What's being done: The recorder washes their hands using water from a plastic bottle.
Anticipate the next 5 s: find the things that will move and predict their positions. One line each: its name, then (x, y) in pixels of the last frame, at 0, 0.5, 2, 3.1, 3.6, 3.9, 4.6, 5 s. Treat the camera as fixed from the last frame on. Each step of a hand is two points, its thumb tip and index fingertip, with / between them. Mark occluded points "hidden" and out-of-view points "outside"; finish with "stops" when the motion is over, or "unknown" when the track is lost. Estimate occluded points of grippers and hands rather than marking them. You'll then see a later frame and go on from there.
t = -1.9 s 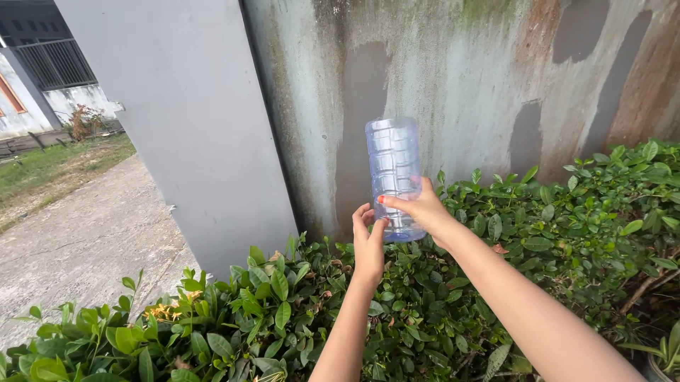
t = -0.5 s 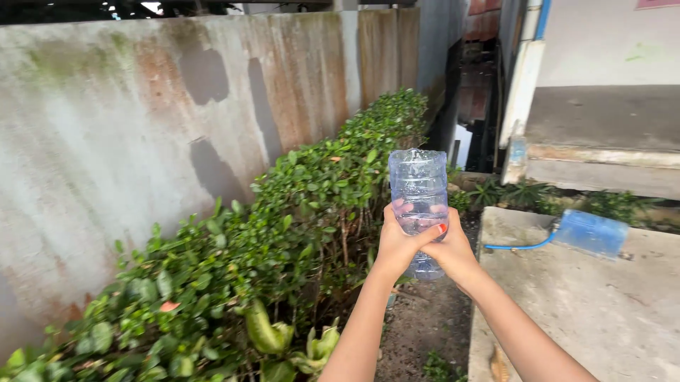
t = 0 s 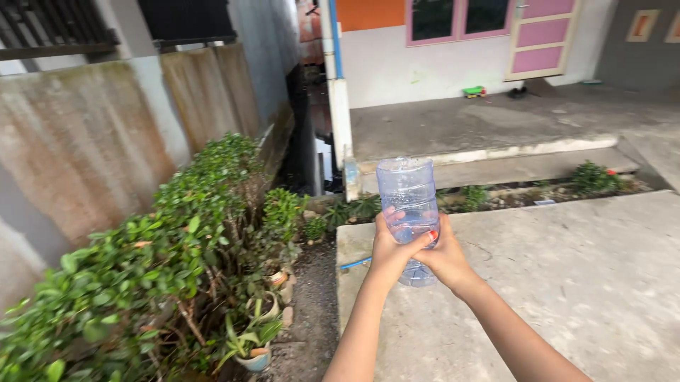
clear cut plastic bottle: (410, 220) (547, 207) outside outside outside outside outside outside
left hand: (431, 236)/(395, 208) (567, 222)/(535, 194) outside outside outside outside outside outside
right hand: (406, 248)/(423, 215) (536, 224)/(565, 202) outside outside outside outside outside outside

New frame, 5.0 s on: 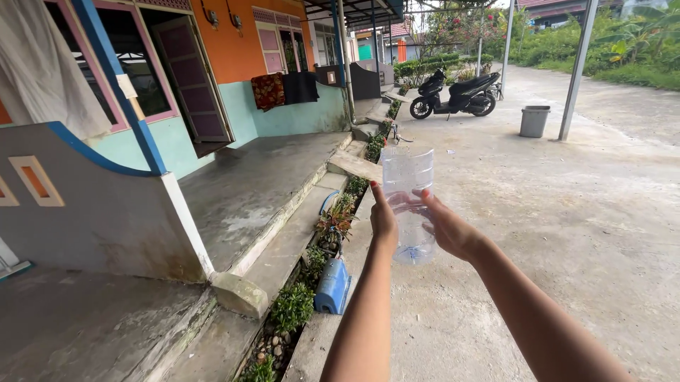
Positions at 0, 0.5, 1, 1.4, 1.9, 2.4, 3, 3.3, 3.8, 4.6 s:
clear cut plastic bottle: (409, 205) (421, 171) (406, 161) (389, 153) (374, 145) (353, 138) (306, 131) (283, 131) (260, 146) (241, 157)
left hand: (371, 184)/(406, 195) (397, 159)/(412, 167) (387, 156)/(395, 161) (373, 148)/(382, 152) (362, 139)/(370, 140) (342, 133)/(344, 137) (296, 128)/(297, 133) (274, 130)/(272, 135) (258, 143)/(254, 149) (235, 164)/(230, 171)
right hand: (414, 210)/(415, 191) (441, 159)/(421, 165) (420, 149)/(408, 152) (400, 144)/(391, 147) (385, 139)/(378, 142) (360, 131)/(354, 135) (310, 125)/(304, 128) (288, 124)/(281, 127) (258, 140)/(254, 145) (235, 132)/(232, 147)

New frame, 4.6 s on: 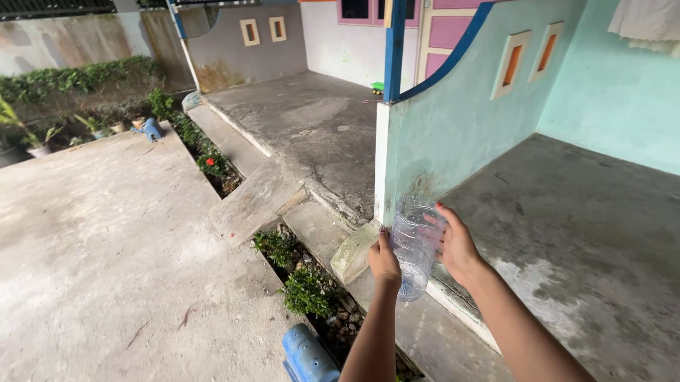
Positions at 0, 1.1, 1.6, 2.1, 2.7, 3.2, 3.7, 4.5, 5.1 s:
clear cut plastic bottle: (415, 247) (411, 328) (403, 369) outside outside outside outside stops
left hand: (382, 232)/(391, 237) (389, 314)/(401, 310) (384, 357)/(386, 361) outside outside outside outside outside outside
right hand: (448, 203)/(423, 217) (429, 325)/(419, 314) (417, 363)/(408, 353) outside/(399, 379) outside outside outside outside outside

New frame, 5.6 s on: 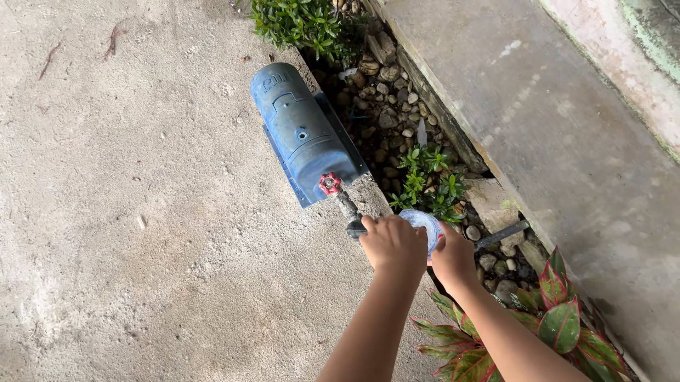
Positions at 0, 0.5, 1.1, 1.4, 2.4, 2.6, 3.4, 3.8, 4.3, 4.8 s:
left hand: (425, 230)/(390, 236) (434, 242)/(393, 235) (427, 240)/(393, 230) (425, 239)/(393, 228) (427, 236)/(393, 217) stops

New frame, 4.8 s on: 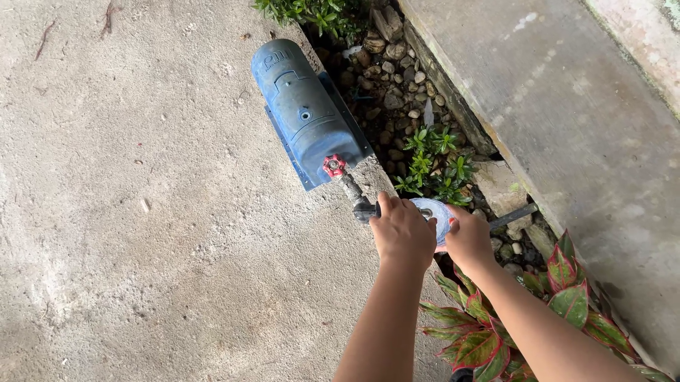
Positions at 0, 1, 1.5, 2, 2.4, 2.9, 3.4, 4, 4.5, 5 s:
clear cut plastic bottle: (432, 220) (431, 221) (433, 223) (434, 227) (435, 229) (434, 227) (434, 229) (428, 207) (435, 222) (456, 221)
small tap handle: (403, 213) (403, 212) (403, 214) (403, 215) (404, 214) (403, 214) (397, 212) (391, 208) (392, 209) (384, 211)
left hand: (435, 219)/(399, 204) (437, 220)/(399, 203) (441, 222)/(400, 207) (442, 230)/(398, 212) (437, 232)/(415, 207) (435, 230)/(419, 207) (432, 217)/(411, 209) (433, 232)/(394, 206) (407, 235)/(403, 211) (395, 234)/(390, 191)
right hand: (454, 222)/(449, 205) (454, 223)/(449, 204) (457, 224)/(449, 205) (457, 227)/(446, 207) (454, 229)/(442, 211) (451, 224)/(439, 208) (450, 228)/(439, 211) (433, 222)/(440, 219) (456, 221)/(444, 213) (492, 231)/(482, 208)

